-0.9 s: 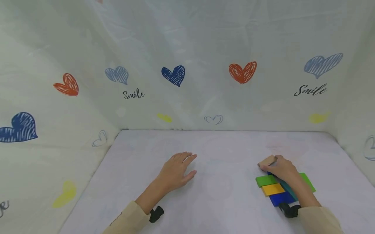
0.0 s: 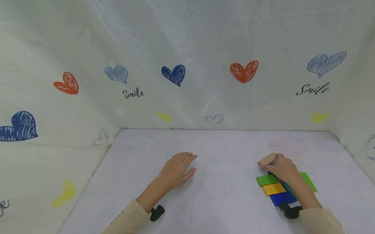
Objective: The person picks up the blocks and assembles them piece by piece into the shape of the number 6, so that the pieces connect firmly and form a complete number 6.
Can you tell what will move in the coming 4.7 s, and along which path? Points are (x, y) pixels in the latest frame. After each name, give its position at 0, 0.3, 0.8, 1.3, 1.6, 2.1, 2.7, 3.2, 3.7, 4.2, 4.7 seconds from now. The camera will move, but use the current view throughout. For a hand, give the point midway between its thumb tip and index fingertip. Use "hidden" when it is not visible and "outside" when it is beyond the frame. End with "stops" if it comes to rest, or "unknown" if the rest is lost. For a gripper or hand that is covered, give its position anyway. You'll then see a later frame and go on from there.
natural wood block: (267, 160) (264, 157) (248, 157) (231, 157) (221, 158) (209, 161) (197, 164) (193, 168) stops
left hand: (194, 164) (192, 164) (189, 164) (186, 164) (185, 163) (183, 162) (183, 164) (186, 166) (190, 167) stops
right hand: (270, 162) (267, 160) (250, 159) (232, 160) (221, 161) (210, 162) (196, 166) (192, 170) (192, 170) (198, 170) (221, 170)

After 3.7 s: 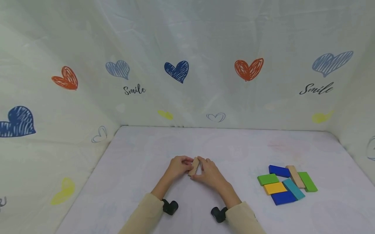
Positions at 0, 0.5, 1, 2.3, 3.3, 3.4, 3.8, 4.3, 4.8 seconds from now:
green block: (268, 179) (268, 179) (268, 179) (267, 179) (266, 178) (267, 178) (266, 176) (260, 171) (245, 168)
right hand: (193, 169) (200, 169) (223, 169) (263, 180) (261, 180) (261, 180) (261, 178) (256, 171) (244, 161)

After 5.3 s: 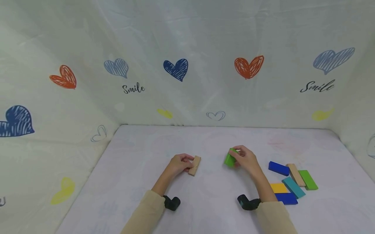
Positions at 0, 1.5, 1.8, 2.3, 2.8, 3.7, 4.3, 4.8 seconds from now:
green block: (231, 158) (205, 149) stops
right hand: (230, 152) (208, 147) (206, 146) (207, 147) (207, 146) (207, 146) (211, 145) (229, 145)

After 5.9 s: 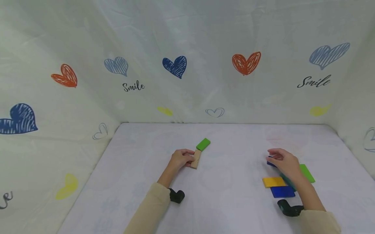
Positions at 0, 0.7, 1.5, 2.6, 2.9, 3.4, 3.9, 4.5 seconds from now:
dark blue block: (274, 162) (276, 162) (270, 156) (239, 165) (230, 169) (218, 178) (217, 178) (204, 180)
right hand: (268, 156) (276, 163) (269, 159) (238, 166) (229, 169) (220, 172) (215, 176) (204, 176)

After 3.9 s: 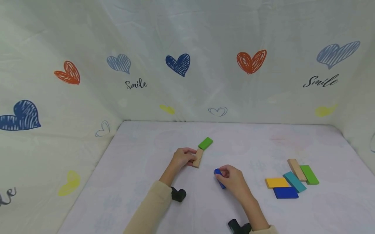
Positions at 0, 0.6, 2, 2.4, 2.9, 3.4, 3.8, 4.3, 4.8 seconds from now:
dark blue block: (220, 178) (207, 180) (196, 177) stops
left hand: (195, 157) (195, 157) (195, 157) (195, 156) (194, 157) (191, 161) (189, 172) (191, 176) (191, 176)
right hand: (217, 176) (206, 176) (197, 174) (197, 174) (197, 174) (198, 173) (200, 174) (222, 176) (254, 176)

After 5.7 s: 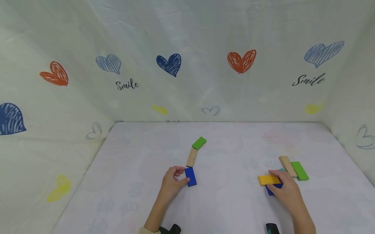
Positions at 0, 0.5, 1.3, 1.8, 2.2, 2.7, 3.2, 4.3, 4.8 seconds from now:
yellow block: (270, 180) (268, 180) (268, 179) (267, 178) (258, 178) (259, 179) (243, 180) (203, 199) (195, 198)
right hand: (270, 181) (266, 182) (267, 182) (266, 180) (262, 180) (259, 182) (243, 183) (201, 201) (195, 200)

